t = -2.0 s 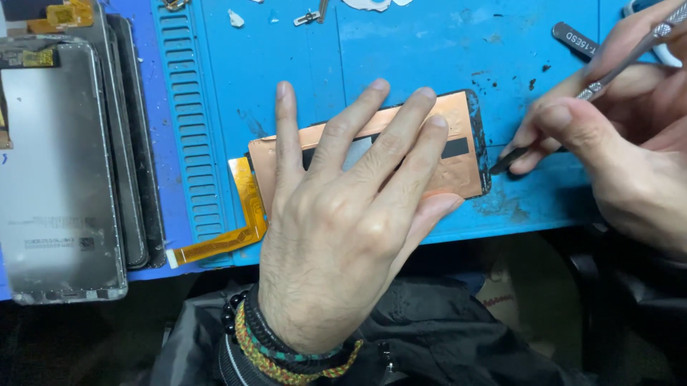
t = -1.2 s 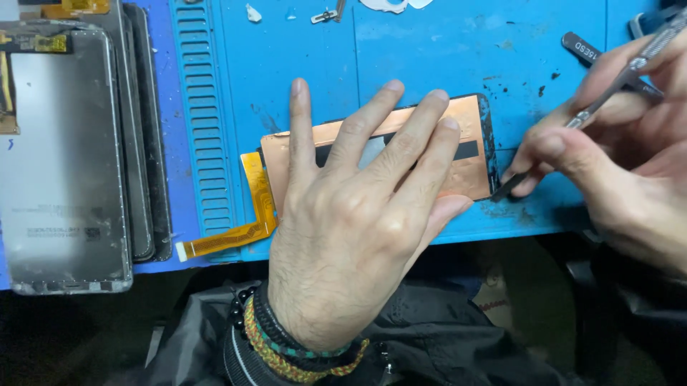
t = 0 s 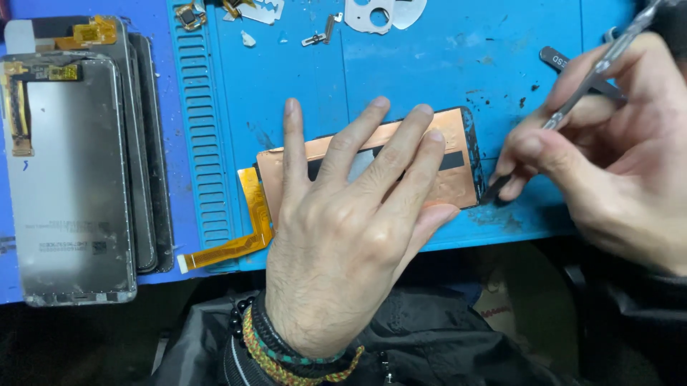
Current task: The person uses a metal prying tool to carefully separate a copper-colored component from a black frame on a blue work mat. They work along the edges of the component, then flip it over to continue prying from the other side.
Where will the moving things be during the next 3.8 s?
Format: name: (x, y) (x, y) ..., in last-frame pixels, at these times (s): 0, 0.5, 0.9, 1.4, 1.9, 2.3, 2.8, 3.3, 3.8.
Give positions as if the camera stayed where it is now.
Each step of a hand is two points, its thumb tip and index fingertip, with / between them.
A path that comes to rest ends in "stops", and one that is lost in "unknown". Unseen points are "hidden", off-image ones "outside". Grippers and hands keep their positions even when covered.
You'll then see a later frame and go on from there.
right hand: (519, 129)/(569, 98) (530, 116)/(575, 90) (521, 123)/(571, 99) (528, 111)/(575, 91) (526, 125)/(580, 102) (521, 127)/(569, 105) (518, 128)/(563, 107) (527, 112)/(574, 92) (520, 129)/(568, 106)

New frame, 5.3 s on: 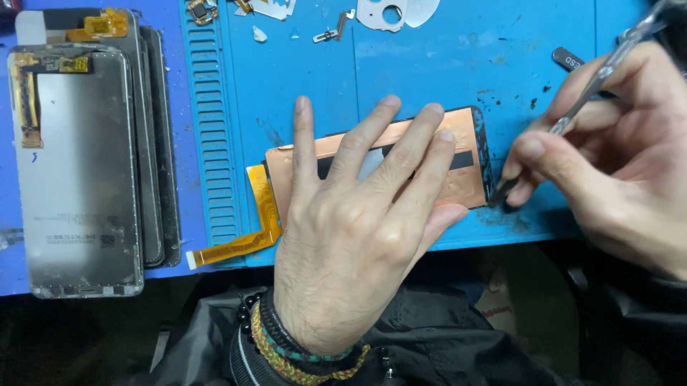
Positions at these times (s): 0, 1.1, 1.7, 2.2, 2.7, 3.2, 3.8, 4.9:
copper-backed phone display with flex cable: (379, 168) (378, 168) (375, 169) (390, 183) (397, 177) (397, 188) (393, 188) (407, 210)
metal prying tool: (577, 105) (574, 107) outside (534, 183) (660, 190) (563, 171) (660, 163) (662, 91)
left hand: (464, 202)/(445, 137) (464, 202)/(445, 134) (457, 202)/(443, 131) (444, 180)/(462, 143) (443, 183)/(462, 142) (438, 178)/(471, 156) (440, 178)/(469, 155) (462, 206)/(487, 189)
right hand: (520, 135)/(568, 106) (516, 141)/(573, 110) (609, 171)/(565, 165) (483, 216)/(523, 214) (598, 175)/(571, 164) (517, 186)/(526, 206) (561, 179)/(542, 129) (603, 78)/(575, 58)

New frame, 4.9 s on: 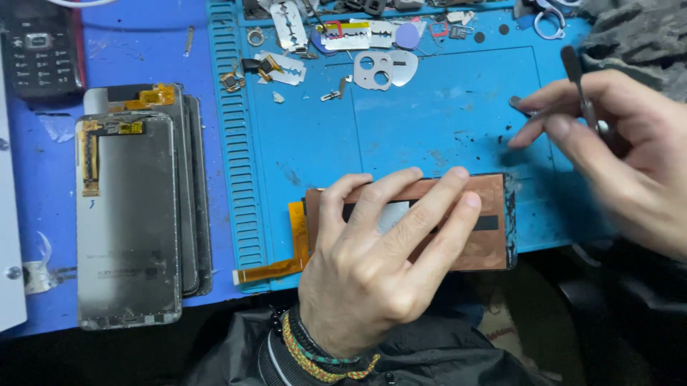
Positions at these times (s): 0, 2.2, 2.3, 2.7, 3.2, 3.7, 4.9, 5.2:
copper-backed phone display with flex cable: (411, 223) (418, 244) (418, 244) (418, 228) (395, 225) (397, 216) (387, 210) (388, 210)
metal prying tool: (596, 120) hidden (613, 196) (625, 204) (635, 219) (618, 240) (562, 212) (562, 211)
left hand: (455, 216)/(473, 201) (306, 293)/(335, 352) (512, 297)/(517, 317) (503, 223)/(513, 227) (502, 292)/(485, 217) (504, 257)/(480, 206) (476, 243)/(469, 212) (477, 243)/(470, 212)

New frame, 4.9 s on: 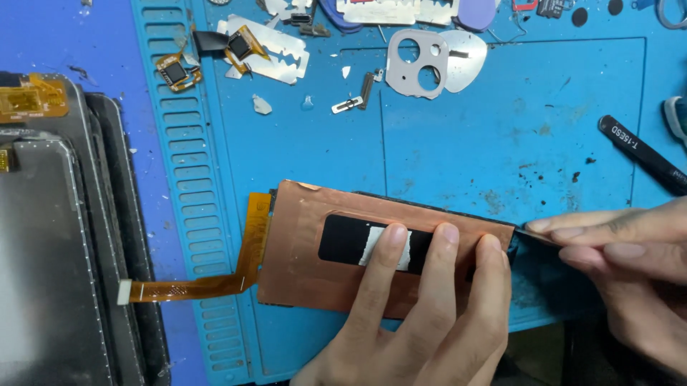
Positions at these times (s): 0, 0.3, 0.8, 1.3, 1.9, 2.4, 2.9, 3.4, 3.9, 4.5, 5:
copper-backed phone display with flex cable: (386, 255) (387, 254) (383, 257) (383, 257) (381, 258) (384, 264) (389, 268) (414, 301) (429, 324) (429, 320) (438, 321)
metal prying tool: (612, 261) (612, 259) (595, 258) (620, 252) (608, 259) (581, 254) (603, 233) (628, 209) (566, 253) (569, 239) (665, 254)
left hand: (512, 321)/(499, 260) (513, 321)/(501, 260) (508, 331)/(497, 256) (503, 312)/(494, 251) (512, 312)/(494, 259) (504, 313)/(493, 262) (512, 313)/(507, 274) (529, 375)/(533, 309) outside/(544, 337) outside/(537, 330) outside/(550, 348)
right hand: (577, 244)/(593, 247) (583, 239)/(591, 240) (567, 249)/(572, 230) (590, 239)/(610, 237) (585, 253)/(596, 241) (552, 258)/(562, 252) unknown

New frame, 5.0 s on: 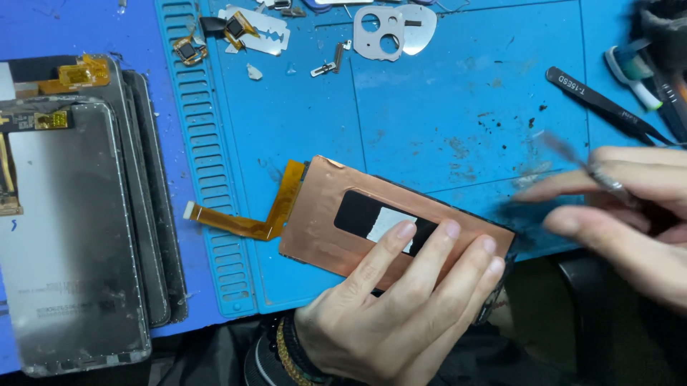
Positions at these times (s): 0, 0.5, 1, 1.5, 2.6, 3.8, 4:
copper-backed phone display with flex cable: (395, 238) (398, 246) (398, 238) (398, 231) (404, 232) (420, 220) (420, 220)
metal prying tool: (612, 184) (502, 210) (519, 124) (633, 49) (599, 125) outside outside
thin black adhesive strip: hidden hidden (470, 166) (523, 57) (555, 199) hidden hidden
left hand: (475, 312)/(500, 262) (476, 315)/(497, 264) (469, 323)/(496, 273) (474, 308)/(511, 284) (517, 328)/(490, 248) (545, 114)/(538, 120) (537, 105)/(635, 40)
right hand: (549, 213)/(519, 190) (498, 218)/(490, 208) (507, 141)/(502, 153) (593, 68)/(565, 73) (545, 162)/(582, 127) outside/(636, 32) (686, 113)/outside

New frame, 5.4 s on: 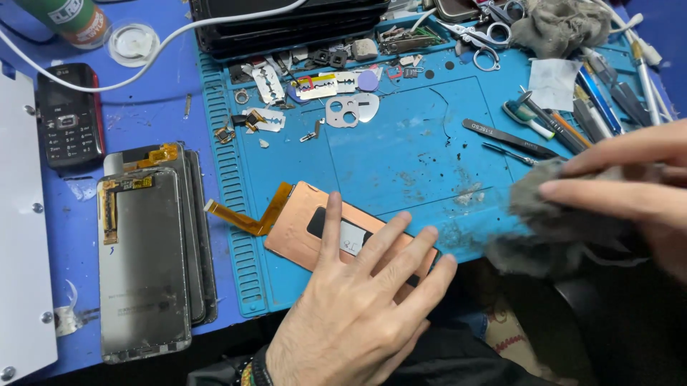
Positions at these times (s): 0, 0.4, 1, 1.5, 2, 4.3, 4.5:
copper-backed phone display with flex cable: (354, 244) (340, 252) (343, 248) (356, 251) (352, 250) (409, 267) (409, 276)
metal prying tool: (531, 162) (531, 162) hidden hidden hidden hidden (659, 236)
gray cleaning rag: (564, 214) (488, 263) (391, 124) (424, 111) (412, 114) hidden hidden
left hand: (429, 310)/(446, 260) (458, 278)/(433, 302) (432, 332)/(398, 237) (421, 307)/(406, 255) (411, 302)/(409, 255) (490, 308)/(470, 273) (485, 301)/(477, 278)
right hand: (589, 228)/(544, 188) (486, 352)/(484, 258) (431, 127)/(367, 115) (473, 116)/(414, 99) (467, 119)/(413, 94) unknown

